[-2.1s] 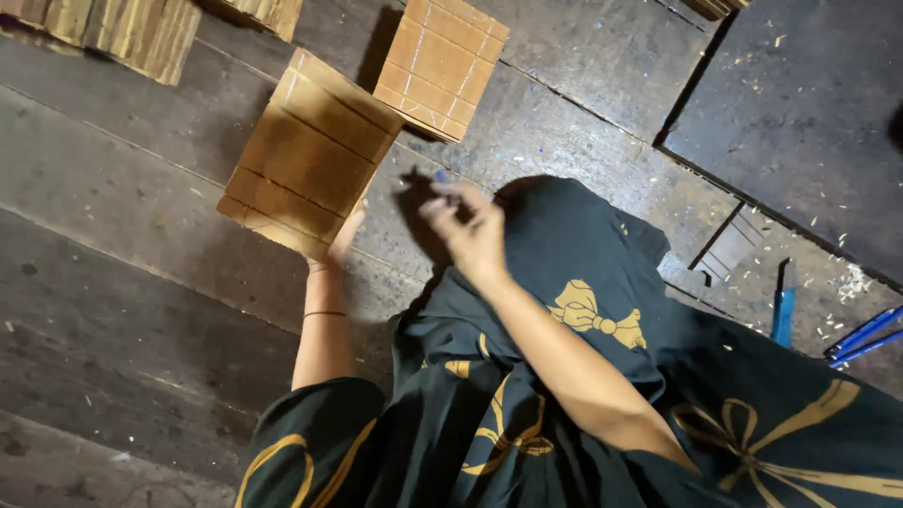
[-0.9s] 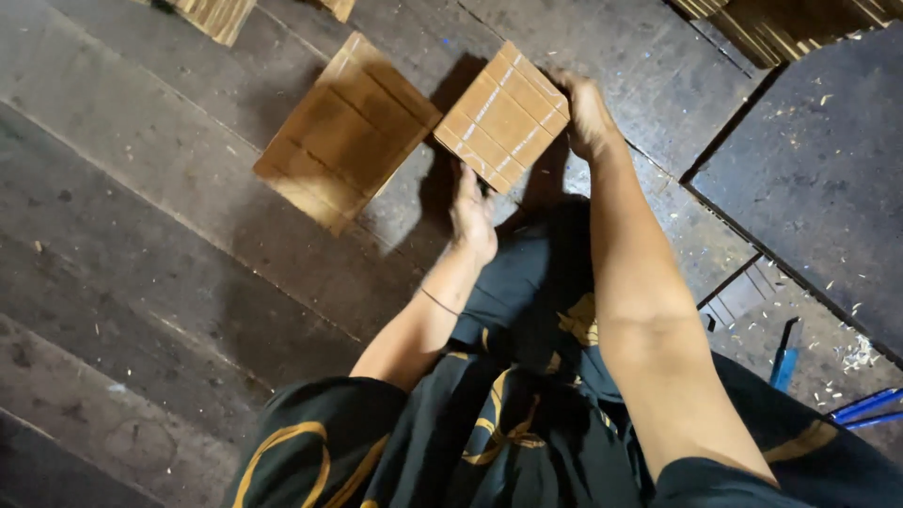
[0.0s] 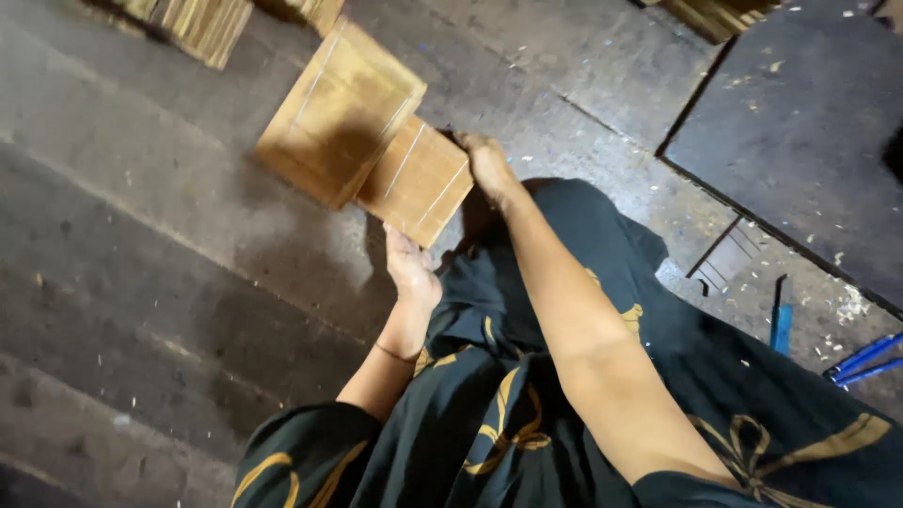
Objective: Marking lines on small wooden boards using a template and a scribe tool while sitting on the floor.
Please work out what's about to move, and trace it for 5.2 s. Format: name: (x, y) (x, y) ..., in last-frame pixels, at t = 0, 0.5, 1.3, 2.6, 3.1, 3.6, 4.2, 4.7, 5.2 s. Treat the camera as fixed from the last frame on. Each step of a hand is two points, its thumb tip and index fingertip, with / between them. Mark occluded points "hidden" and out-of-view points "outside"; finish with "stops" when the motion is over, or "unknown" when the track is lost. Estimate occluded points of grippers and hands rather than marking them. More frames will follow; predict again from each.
short stack of marked wooden boards: (420, 183) (497, 143) stops
light orange wooden board: hidden hidden hidden (718, 239) (712, 223) (716, 219) (691, 215) (700, 213) (712, 205)
gray notched template: (725, 257) (725, 257) (725, 257) (725, 257) (725, 257) (760, 283) (696, 215) (706, 214) (718, 201)
short blue pencil stub: hidden (814, 180) hidden hidden hidden hidden hidden hidden (720, 271)
left hand: (384, 223)/(395, 207) (646, 292)/(664, 274) (727, 304)/(713, 283) (682, 218)/(683, 194) (673, 227)/(687, 178) (663, 258)/(722, 192) (663, 209)/(674, 186) (675, 222)/(692, 185) (718, 261)/(728, 237)
right hand: (452, 132)/(447, 144) (766, 200)/(798, 180) outside (669, 257)/(739, 279) (685, 263)/(727, 261) (729, 277)/(791, 301) (667, 227)/(728, 232) (667, 244)/(707, 237) (748, 271)/(772, 263)

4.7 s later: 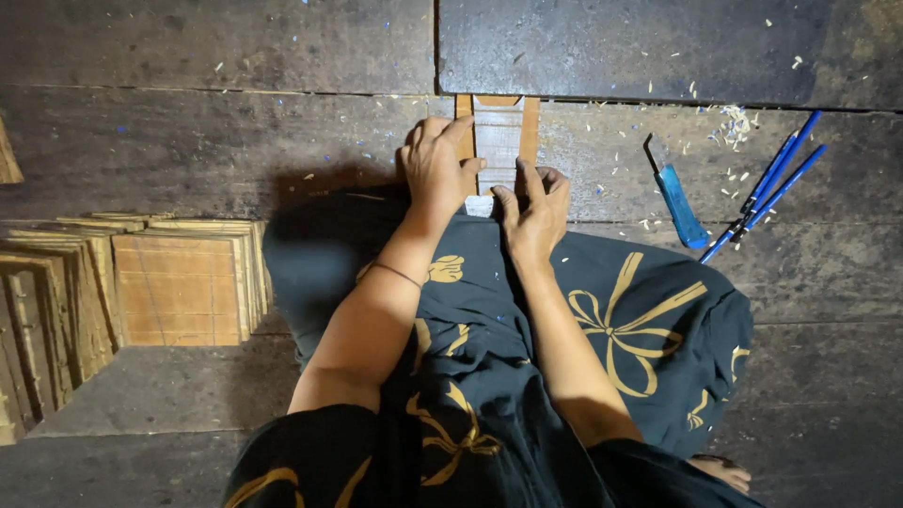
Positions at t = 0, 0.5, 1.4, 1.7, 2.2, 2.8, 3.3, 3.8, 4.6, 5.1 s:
light orange wooden board: (497, 144) (487, 142) (497, 142) (498, 144) (499, 140) (500, 142) (500, 139) (502, 141) (512, 137) (514, 138)
gray notched template: (498, 144) (490, 136) (499, 141) (501, 145) (500, 142) (503, 143) (501, 140) (505, 142) (515, 134) (516, 139)
short blue pencil stub: hidden (554, 179) (544, 148) (536, 118) (538, 111) (540, 102) hidden hidden hidden hidden
left hand: (485, 164)/(474, 122) (528, 189)/(522, 160) (501, 166)/(507, 138) (501, 191)/(508, 139) (496, 184)/(507, 134) (505, 190)/(510, 138) (507, 186)/(509, 133) (505, 128)/(496, 77) (500, 115)/outside unknown
right hand: (492, 190)/(517, 161) (576, 164)/(590, 142) (547, 155)/(545, 144) (542, 127)/(542, 114) (541, 151)/(535, 148) (544, 111)/(539, 102) (526, 238)/(518, 234) (479, 194)/(481, 162) (477, 160)/(486, 131) (486, 200)/(494, 172)

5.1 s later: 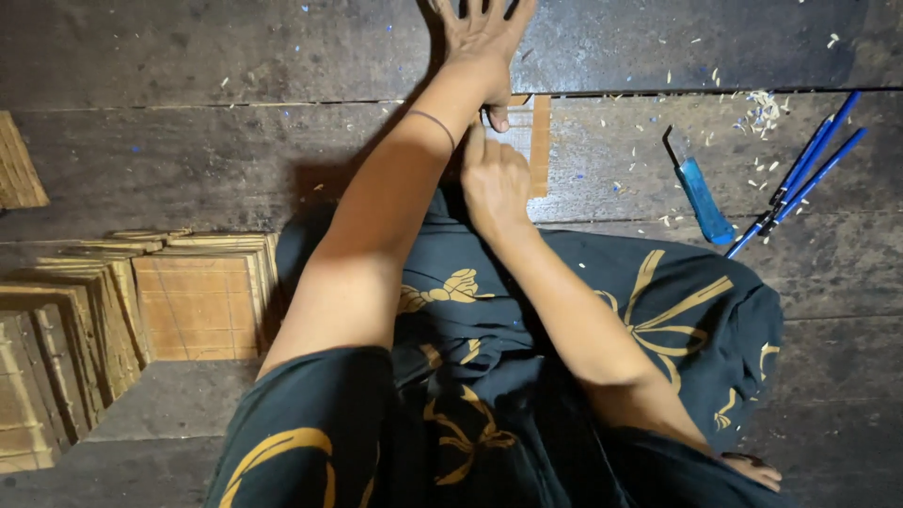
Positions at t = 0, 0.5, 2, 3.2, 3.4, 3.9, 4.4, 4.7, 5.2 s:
light orange wooden board: (512, 138) (514, 139) (490, 135) (484, 139) (484, 139) (484, 136) (490, 139) (499, 140) (504, 136)
gray notched template: (514, 139) (514, 143) (492, 139) (496, 143) (496, 144) (496, 142) (497, 139) (504, 140) (506, 137)
short blue pencil stub: hidden hidden hidden (495, 94) (501, 97) (517, 104) (533, 111) (509, 189) (509, 186)
right hand: (486, 199)/(493, 171) (492, 226)/(497, 205) (484, 96)/(483, 97) (515, 97)/(507, 93) (518, 95)/(510, 90) (515, 94)/(517, 95) (537, 129)/(535, 122) (519, 204)/(520, 187) (492, 216)/(490, 197)

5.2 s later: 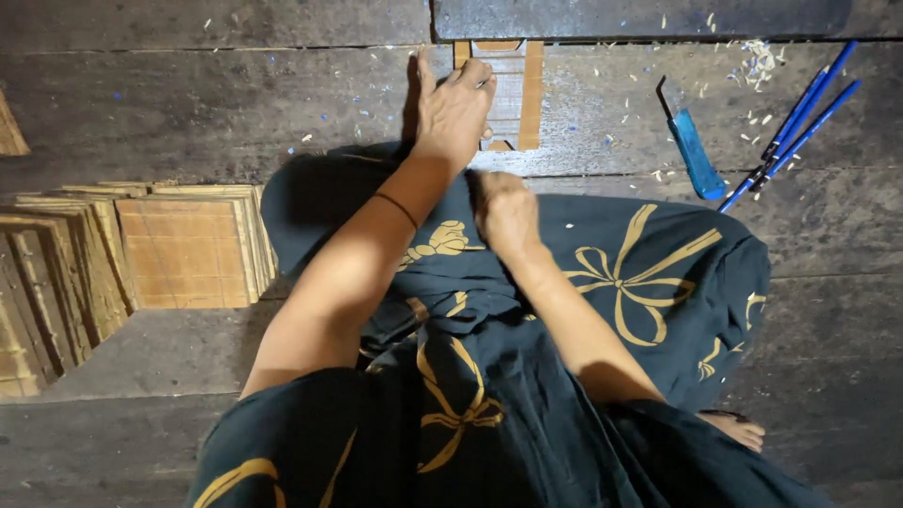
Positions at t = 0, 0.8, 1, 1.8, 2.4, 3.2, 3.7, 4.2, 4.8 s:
light orange wooden board: (498, 96) (497, 94) (497, 92) (486, 79) (143, 247) (123, 273) stops
gray notched template: (501, 97) (500, 96) (501, 94) (600, 117) (585, 116) (590, 124) stops
short blue pencil stub: (503, 152) (505, 147) (532, 143) (635, 126) (631, 117) (617, 119) hidden hidden (552, 129)
left hand: (476, 124)/(486, 82) (478, 109)/(487, 85) (479, 120)/(488, 82) (528, 108)/(477, 34) (241, 250)/(156, 202) (278, 210)/(193, 178) (448, 65)/(438, 18) (454, 75)/(445, 36) (454, 116)/(447, 63)
right hand: (484, 185)/(482, 164) (508, 166)/(513, 145) (516, 176)/(517, 177) (577, 137)/(636, 124) (569, 131)/(626, 120) (544, 126)/(612, 118) outside unknown

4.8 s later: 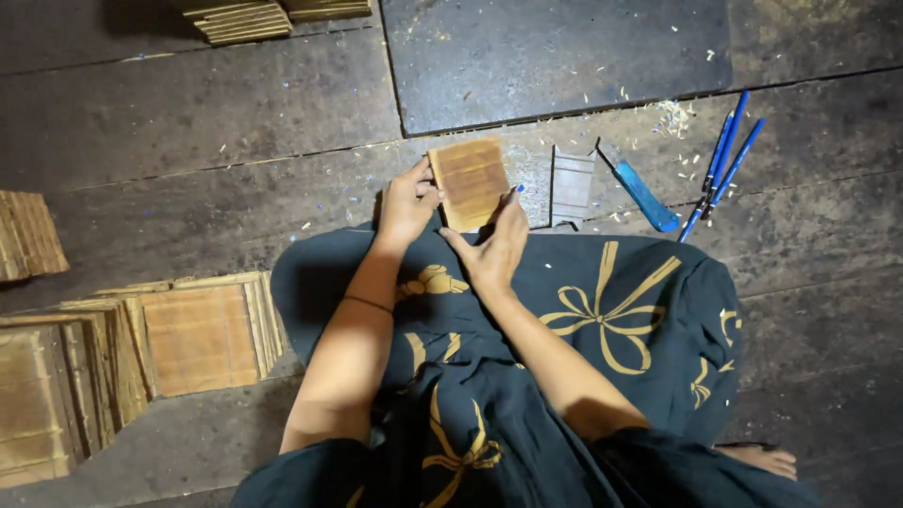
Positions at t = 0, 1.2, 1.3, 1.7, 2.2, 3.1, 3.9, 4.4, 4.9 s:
wooden board with dark brown center: (470, 183) (550, 303) stops
short blue pencil stub: (518, 189) (466, 234) (478, 241) (500, 269) (503, 272) (512, 271) (493, 278) (492, 264) (498, 263)
blue utility knife: (641, 190) (603, 172) (603, 169) (652, 221) (564, 316) (554, 328) (660, 264) (555, 316) (550, 320)
left hand: (439, 193)/(428, 155) (472, 250)/(474, 230) (485, 261)/(481, 234) (501, 283)/(507, 261) (498, 283)/(505, 268) (502, 290)/(513, 276) (491, 295)/(501, 274) (487, 272)/(496, 253) (489, 276)/(503, 262)
right hand: (442, 230)/(514, 190) (586, 181)/(609, 148) (594, 184)/(602, 155) (629, 207)/(644, 178) (554, 290)/(541, 241) (519, 297)/(513, 262) (637, 242)/(635, 209) (525, 288)/(521, 249) (512, 292)/(507, 260)

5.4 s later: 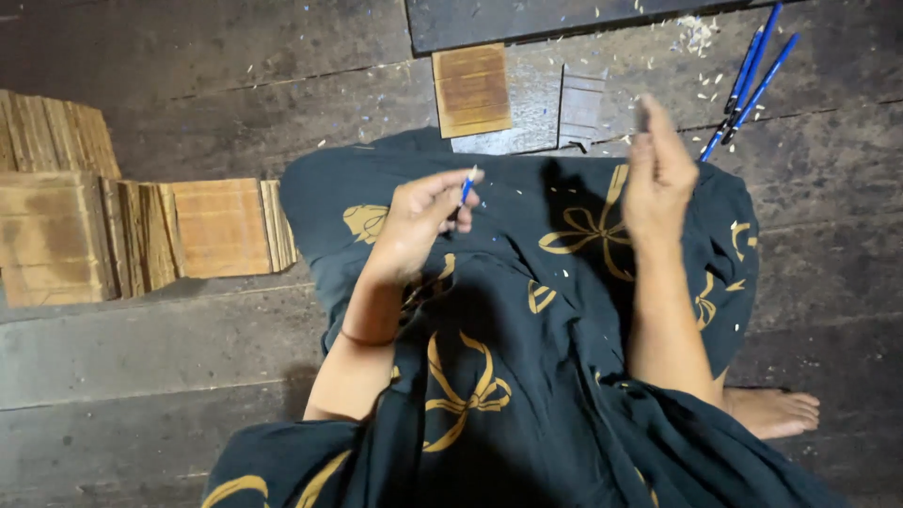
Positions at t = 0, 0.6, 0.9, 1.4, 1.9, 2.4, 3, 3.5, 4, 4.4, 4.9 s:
wooden board with dark brown center: (471, 90) (471, 90) (471, 90) (471, 90) (471, 90) (471, 90) (471, 90) (471, 90) (418, 88) (405, 91) (392, 89)
gray notched template: (581, 106) (581, 106) (581, 106) (581, 106) (581, 106) (581, 106) (581, 106) (581, 106) (550, 106) (530, 106) (421, 95)
short blue pencil stub: (467, 188) (487, 182) (490, 198) (490, 184) (478, 197) (485, 186) (470, 196) (477, 171) (584, 118) (578, 130) (483, 134)
blue utility knife: (643, 134) (514, 201) (519, 204) (516, 202) (641, 137) (513, 204) (627, 155) (651, 133) stops
left hand: (459, 197)/(476, 181) (478, 195)/(493, 181) (489, 205)/(499, 189) (485, 203)/(495, 186) (472, 209)/(487, 192) (478, 201)/(487, 185) (466, 202)/(478, 187) (478, 174)/(474, 164) (455, 164)/(436, 110) (455, 164)/(430, 106) (435, 139)/(426, 107)
right hand: (633, 148)/(633, 112) (492, 203)/(488, 167) (500, 198)/(490, 169) (498, 203)/(489, 170) (619, 148)/(617, 137) (494, 202)/(487, 164) (596, 124)/(592, 104) (487, 183)/(493, 160) (561, 130)/(589, 120) (530, 140)/(573, 135) (450, 145)/(484, 139)

